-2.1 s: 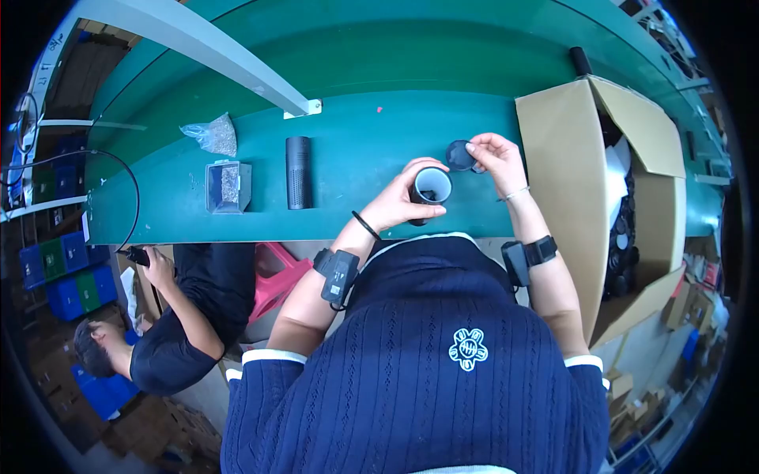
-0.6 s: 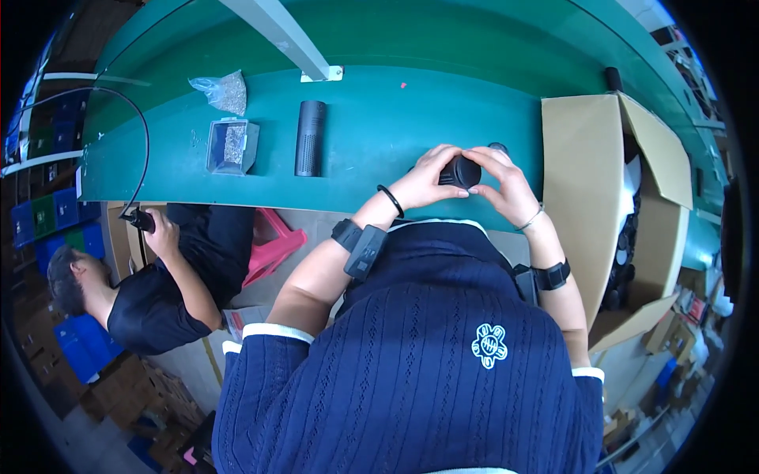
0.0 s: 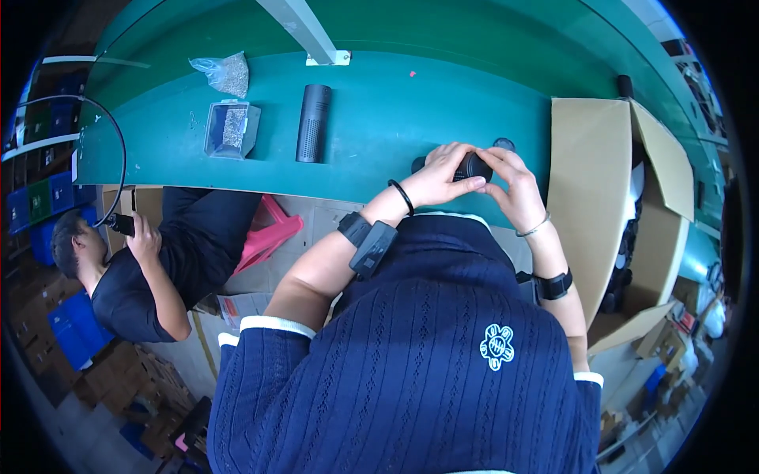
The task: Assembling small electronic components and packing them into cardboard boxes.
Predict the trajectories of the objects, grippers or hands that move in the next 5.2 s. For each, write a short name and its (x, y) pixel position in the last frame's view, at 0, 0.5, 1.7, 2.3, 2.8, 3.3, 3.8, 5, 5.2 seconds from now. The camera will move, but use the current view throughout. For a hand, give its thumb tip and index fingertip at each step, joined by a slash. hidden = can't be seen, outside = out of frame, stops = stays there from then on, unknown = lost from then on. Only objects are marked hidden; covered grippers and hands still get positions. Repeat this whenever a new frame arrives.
black cylindrical housing: (451, 167) (450, 169) (448, 172) (439, 166) (456, 92) (549, 35) (556, 52) hidden hidden
round black end cap: (477, 168) (475, 170) (467, 174) (456, 166) hidden hidden hidden hidden hidden
left hand: (481, 185)/(476, 150) (480, 182)/(476, 151) (471, 186)/(468, 153) (469, 186)/(462, 136) (398, 104)/(397, 97) (308, 217)/(313, 213) (349, 202)/(351, 199) (298, 360)/(300, 358) (275, 363)/(279, 360)
right hand: (484, 189)/(481, 153) (482, 189)/(480, 154) (470, 187)/(471, 155) (463, 167)/(451, 154) (472, 122)/(478, 85) (546, 59)/(566, 50) (480, 93)/(476, 85) (249, 338)/(247, 335) (221, 338)/(223, 339)

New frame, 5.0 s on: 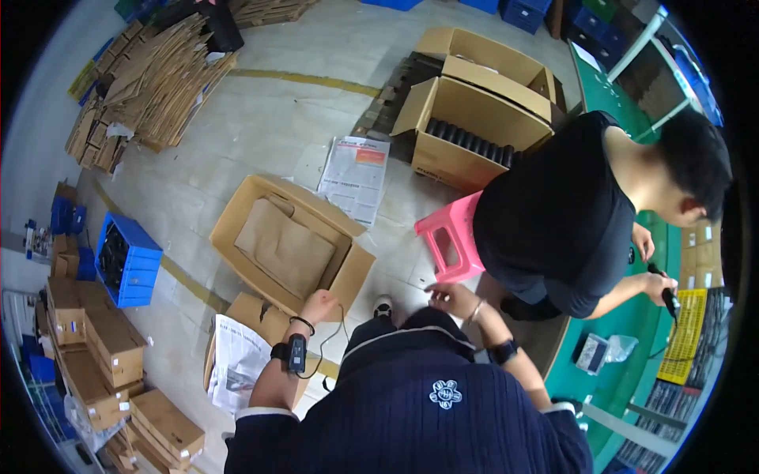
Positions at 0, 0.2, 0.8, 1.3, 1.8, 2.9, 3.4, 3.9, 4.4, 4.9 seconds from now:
cardboard box with rows of black cylinders: (474, 136) (474, 136) (474, 136) (474, 136) (481, 136) (513, 113) (531, 102) (545, 115) (548, 112) (548, 120)
cardboard box with crumpled paper and cylinders: (492, 65) (492, 65) (492, 65) (492, 65) (492, 65) (492, 65) (492, 65) (492, 65) (558, 162) (554, 175)
left hand: (338, 299)/(335, 294) (339, 264)/(337, 264) (335, 228)/(331, 231) (357, 103)/(355, 102) (433, 108)/(429, 110) (476, 108)/(470, 106) (515, 132)/(510, 127) (528, 126)/(527, 126) (533, 119)/(530, 122) (528, 112)/(526, 112)
right hand: (433, 305)/(429, 294) (423, 230)/(415, 224) (429, 160)/(427, 162) (451, 157)/(448, 162) (473, 174)/(473, 178) (522, 146)/(522, 147) (557, 124)/(555, 126) (582, 128)/(582, 131) (562, 181)/(566, 174) (546, 175)/(545, 175)

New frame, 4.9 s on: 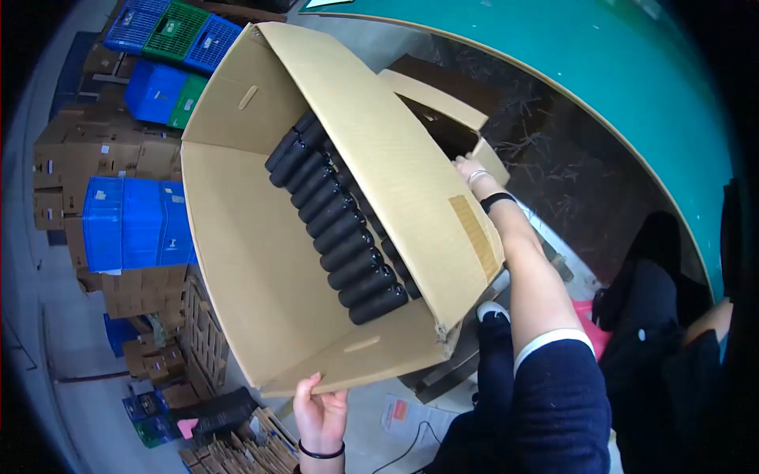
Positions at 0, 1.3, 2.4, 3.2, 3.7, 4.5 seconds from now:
cardboard box with rows of black cylinders: (332, 219) (331, 245) (354, 239) (354, 239) hidden hidden
cardboard box with crumpled paper and cylinders: (445, 130) (302, 322) (302, 322) (302, 322) hidden hidden
newspaper sheet with red stripe: (413, 418) (413, 418) (413, 418) (413, 418) (397, 412) (399, 409)
left hand: (313, 377)/(315, 357) (302, 431)/(310, 419) (327, 466)/(336, 454) outside outside outside
right hand: (453, 177)/(452, 176) (423, 365)/(426, 302) outside (364, 429)/(367, 424) (354, 415)/(355, 411) (373, 432)/(372, 425)

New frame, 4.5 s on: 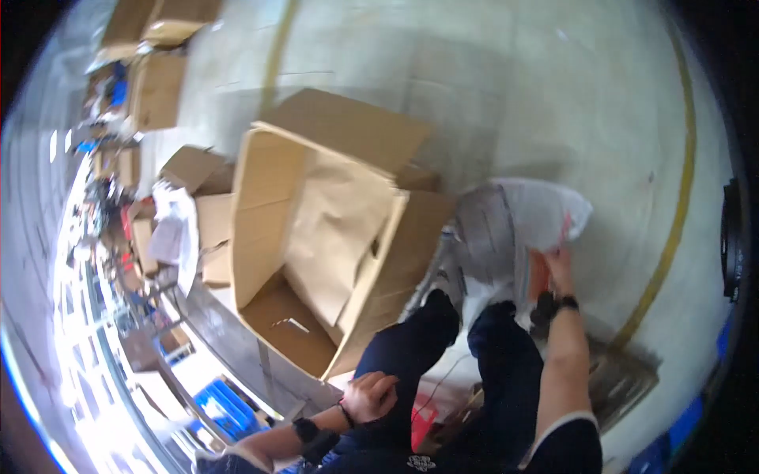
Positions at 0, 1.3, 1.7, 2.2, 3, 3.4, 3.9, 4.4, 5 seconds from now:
newspaper sheet with red stripe: (516, 231) (281, 133) (208, 200) (207, 237) (166, 228) (171, 224) (195, 216) (180, 218) (173, 218)
left hand: (391, 388)/(394, 380) (316, 431)/(321, 426) (247, 418)/(251, 415) (222, 404)/(226, 400) (142, 279)/(135, 260) (153, 246)/(149, 230) (181, 226)/(184, 202) (181, 241)/(183, 221) (177, 228)/(178, 205)
right hand: (541, 245)/(546, 234) (221, 273)/(223, 248) (143, 257)/(152, 257) (149, 250)/(154, 245) (139, 237)/(145, 224) (176, 237)/(172, 214) (204, 239)/(214, 219) (197, 214)/(199, 199) (200, 267)/(205, 237)

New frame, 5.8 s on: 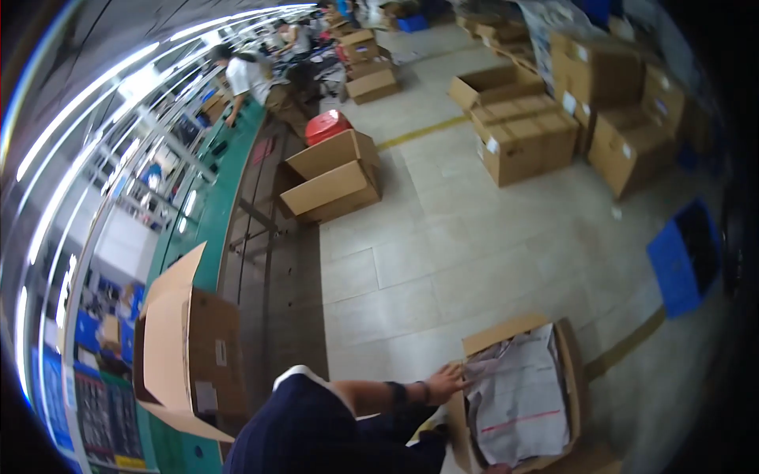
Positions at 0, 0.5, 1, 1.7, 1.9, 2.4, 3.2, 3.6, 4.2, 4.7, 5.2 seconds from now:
small white sheet: hidden hidden hidden hidden hidden (171, 375) (171, 375) (171, 375) (171, 375) (165, 377) (143, 407)
left hand: (451, 394)/(472, 382) (337, 473)/outside outside outside outside outside outside outside (144, 453)/(142, 451) (139, 426)/(132, 421) (144, 442)/(152, 444)
right hand: (503, 456)/(508, 455) (454, 439)/(463, 439) (295, 454)/(290, 452) outside (209, 468)/(209, 467) (164, 374)/(166, 371) (200, 383)/(195, 374) (207, 381)/(202, 378) (157, 368)/(156, 364) (153, 394)/(157, 391) (134, 415)/(134, 412)

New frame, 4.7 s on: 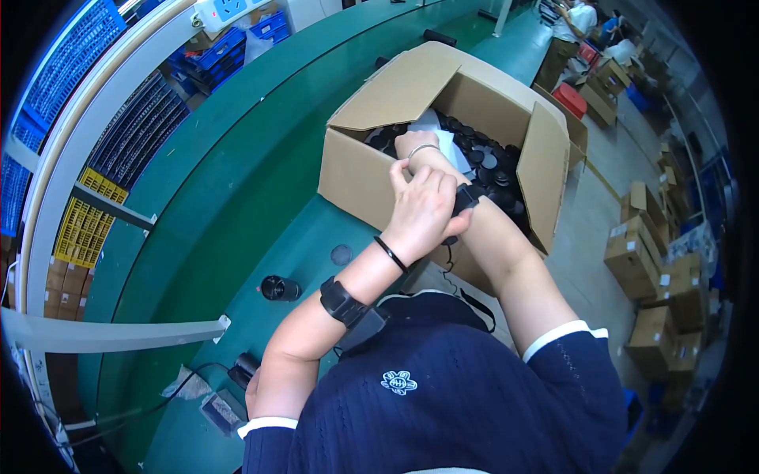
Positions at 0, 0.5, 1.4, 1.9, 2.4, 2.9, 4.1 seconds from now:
small white sheet: (436, 148) (377, 154) (320, 262) (325, 280) (336, 282) (342, 283) (347, 271)
left hand: (466, 214)/(451, 191) (330, 211)/(344, 222) (301, 256)/(307, 246) (314, 272)/(314, 261) (327, 282)/(323, 269) (329, 295)/(324, 276) (298, 304)/(275, 298)
right hand: (405, 152)/(405, 152) (368, 158)/(367, 152) (335, 267)/(329, 265) (328, 265)/(323, 260) (345, 271)/(334, 262) (344, 268)/(341, 263) (350, 258)/(343, 256)

